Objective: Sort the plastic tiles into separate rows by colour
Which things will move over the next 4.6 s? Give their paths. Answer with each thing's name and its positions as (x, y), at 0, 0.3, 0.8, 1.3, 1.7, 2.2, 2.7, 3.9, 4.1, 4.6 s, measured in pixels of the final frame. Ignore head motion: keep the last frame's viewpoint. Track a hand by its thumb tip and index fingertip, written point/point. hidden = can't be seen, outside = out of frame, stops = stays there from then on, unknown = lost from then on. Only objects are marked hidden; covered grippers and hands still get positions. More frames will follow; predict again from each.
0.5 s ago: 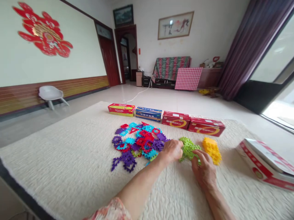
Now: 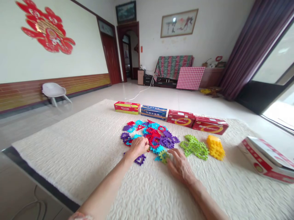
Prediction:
green lattice tile: (164, 156) (162, 155) (148, 151) (159, 144) (185, 149) (187, 150) hidden hidden hidden hidden
left hand: (147, 145)/(148, 145) (146, 152)/(145, 150) (138, 139)/(138, 143) (157, 142)/(157, 145) (158, 143)/(160, 142) (160, 144)/(162, 137) (149, 137)/(150, 136) (174, 145)/(178, 140) (175, 145)/(179, 140) (168, 144)/(170, 141)
right hand: (170, 159)/(167, 152) (160, 158)/(161, 148) (147, 155)/(147, 146) (158, 150)/(161, 139) (182, 152)/(185, 143) (185, 153)/(186, 146) (185, 153)/(185, 148) (188, 155)/(185, 149) (185, 155)/(183, 150) (185, 155)/(183, 150)

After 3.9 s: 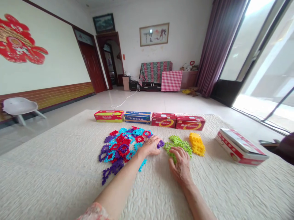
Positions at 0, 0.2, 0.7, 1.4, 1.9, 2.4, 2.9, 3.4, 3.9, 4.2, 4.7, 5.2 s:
light blue cut-out tile: (142, 164) (142, 164) (142, 164) (142, 164) (137, 163) (133, 163) (127, 161) stops
left hand: (158, 150)/(163, 143) (160, 149)/(164, 143) (153, 149)/(155, 146) (151, 139)/(155, 136) (153, 170)/(152, 161) (142, 148)/(145, 147) (172, 138)/(175, 134) (181, 143)/(183, 140) (175, 141)/(177, 143) (170, 136)/(174, 138) (169, 132)/(173, 134) (169, 131)/(172, 132)
right hand: (172, 157)/(169, 152) (170, 159)/(167, 154) (170, 158)/(167, 153) (169, 158)/(167, 153) (169, 159)/(168, 153) (169, 158)/(167, 153) (173, 156)/(172, 148) (181, 154)/(187, 145) (179, 153)/(182, 146) (177, 152)/(181, 144) (175, 149)/(176, 140) (177, 147)/(178, 141)

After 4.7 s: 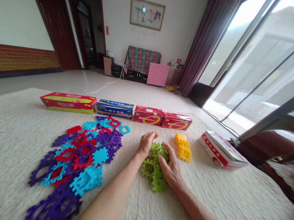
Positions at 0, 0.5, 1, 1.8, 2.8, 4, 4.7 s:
green plastic tile: (157, 150) (159, 149) (156, 150) (160, 141) (161, 137) hidden hidden
green cut-out tile: hidden hidden hidden hidden (155, 153) (161, 137) (162, 138)
left hand: (155, 133)/(159, 135) (155, 131)/(158, 132) (157, 132)/(159, 133) (145, 126)/(148, 126) (147, 126)/(149, 126) stops
right hand: (161, 155)/(163, 144) (163, 153)/(164, 144) (161, 155)/(159, 154) (163, 143)/(160, 142) (163, 151)/(157, 146) (165, 134)/(163, 133) (167, 153)/(163, 152)

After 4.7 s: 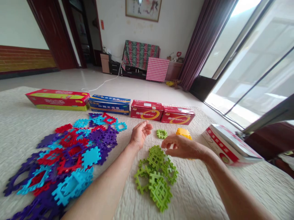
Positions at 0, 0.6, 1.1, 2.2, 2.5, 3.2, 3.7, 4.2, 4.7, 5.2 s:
green square frame tile: hidden (162, 158) (168, 149) (163, 151) (162, 144) (162, 133) (162, 133) (162, 133) (162, 133) hidden
green round-hole tile: (170, 171) (170, 171) (170, 171) (170, 171) (170, 171) (170, 171) (174, 175) (166, 150) (166, 137) (162, 132)
right hand: (168, 150)/(163, 149) (170, 158)/(165, 155) (172, 142)/(168, 143) (168, 154)/(162, 149) (167, 150)/(162, 145) (161, 150)/(157, 149) (176, 168)/(170, 167) (173, 156)/(169, 152) (169, 144)/(165, 139) (162, 143)/(158, 139)

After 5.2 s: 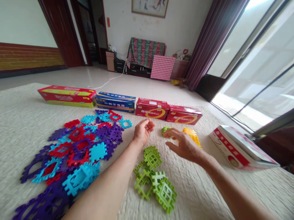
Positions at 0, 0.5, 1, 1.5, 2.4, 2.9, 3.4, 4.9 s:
green four-pane window tile: (152, 157) (151, 158) (168, 150) (169, 146) (168, 131) (168, 131) (168, 131) hidden
solid green tile: hidden hidden (151, 155) (151, 155) (151, 155) (158, 150) (167, 150) (170, 129)
green cut-out tile: hidden hidden hidden hidden hidden (151, 154) (151, 154) (160, 150)
right hand: (168, 143)/(164, 138) (164, 163)/(151, 160) (172, 147)/(167, 146) (173, 152)/(166, 143) (162, 162)/(152, 155) (165, 151)/(160, 149) (170, 156)/(166, 145) (165, 147)/(158, 147)

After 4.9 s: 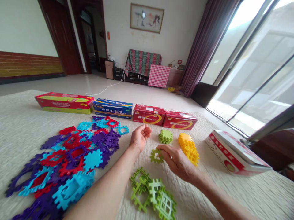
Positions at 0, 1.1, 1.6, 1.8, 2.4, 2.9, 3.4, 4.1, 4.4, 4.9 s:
green cut-out tile: (157, 156) (167, 141) (167, 142) (167, 142) hidden hidden hidden hidden hidden hidden
pale green arched window tile: (165, 205) (165, 205) (165, 205) (167, 204) (169, 142) (169, 142) (167, 142) (167, 142) (167, 142) hidden
green toothed square tile: hidden hidden hidden hidden (172, 211) (172, 211) (172, 211) (171, 211) (173, 177) (169, 143)
right hand: (161, 152)/(155, 153) (171, 149)/(166, 136) (162, 172)/(157, 171) (163, 185)/(160, 185) (176, 143)/(173, 142) (177, 142)/(175, 140) (158, 168)/(154, 170) outside/(168, 198) (182, 182)/(175, 182) (175, 144)/(169, 141)

